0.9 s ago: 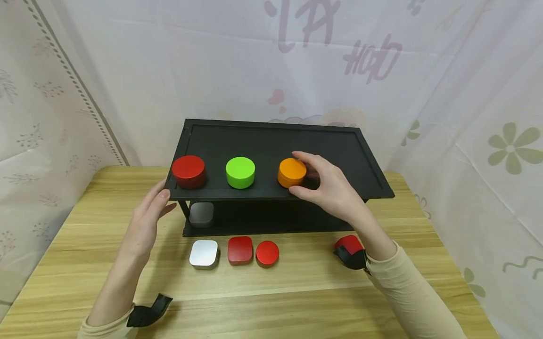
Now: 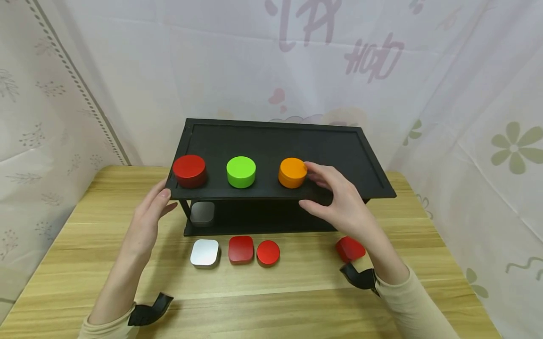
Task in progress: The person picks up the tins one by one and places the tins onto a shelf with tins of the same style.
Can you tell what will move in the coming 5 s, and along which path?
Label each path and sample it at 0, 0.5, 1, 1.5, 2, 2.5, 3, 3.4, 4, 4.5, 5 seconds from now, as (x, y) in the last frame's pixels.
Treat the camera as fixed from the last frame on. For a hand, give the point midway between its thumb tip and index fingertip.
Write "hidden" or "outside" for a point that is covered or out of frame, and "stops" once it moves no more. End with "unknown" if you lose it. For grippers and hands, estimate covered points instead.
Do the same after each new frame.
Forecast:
right hand: (296, 185) (300, 191) (302, 202) (293, 218) (280, 227) (275, 230) (274, 229) (272, 229) (265, 237) (261, 243) (259, 249)

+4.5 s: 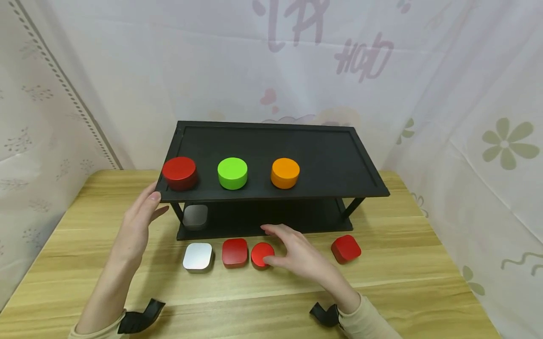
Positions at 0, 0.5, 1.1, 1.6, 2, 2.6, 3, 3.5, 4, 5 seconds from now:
small round red tin: (263, 255) (263, 255) (263, 256) (262, 256) (264, 256) (272, 249) (281, 246) (288, 243) (294, 241) (306, 235)
right hand: (255, 245) (254, 252) (254, 257) (254, 258) (254, 257) (263, 252) (271, 248) (279, 246) (284, 245) (297, 238)

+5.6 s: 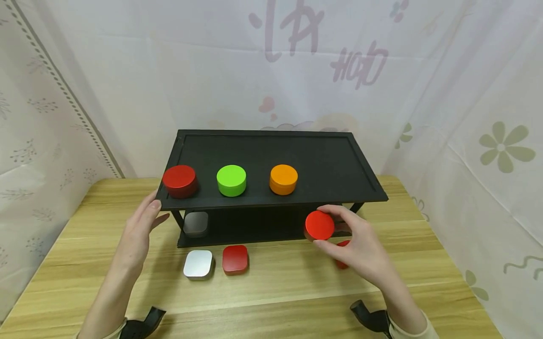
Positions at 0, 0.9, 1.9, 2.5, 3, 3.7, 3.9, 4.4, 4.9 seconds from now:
small round red tin: (319, 226) (336, 205) (338, 183) (336, 178) stops
right hand: (311, 228) (328, 205) (331, 181) (328, 176) (326, 175) (327, 174) (328, 175) (328, 176) (334, 174)

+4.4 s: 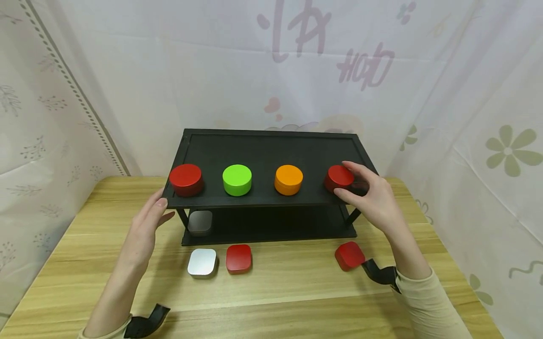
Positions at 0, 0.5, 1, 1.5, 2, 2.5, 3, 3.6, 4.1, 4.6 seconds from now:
right hand: (333, 177) (339, 174) (347, 175) (351, 184) (337, 199) (322, 211) (298, 225) (284, 231) (271, 232) (255, 236)

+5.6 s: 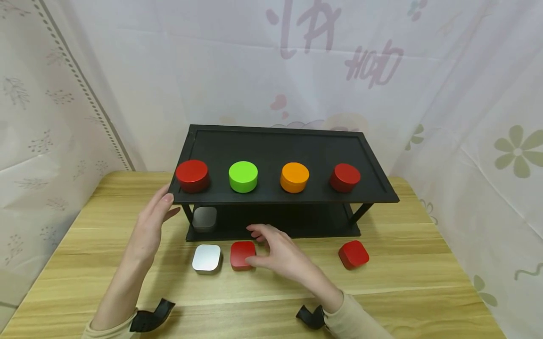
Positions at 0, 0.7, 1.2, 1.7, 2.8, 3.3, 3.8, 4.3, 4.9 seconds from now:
square red tin: (243, 255) (243, 255) (243, 255) (243, 255) (244, 244) (243, 237) (241, 231) (242, 226) (243, 223)
right hand: (239, 246) (236, 254) (237, 257) (237, 257) (238, 245) (237, 238) (235, 232) (236, 227) (236, 223)

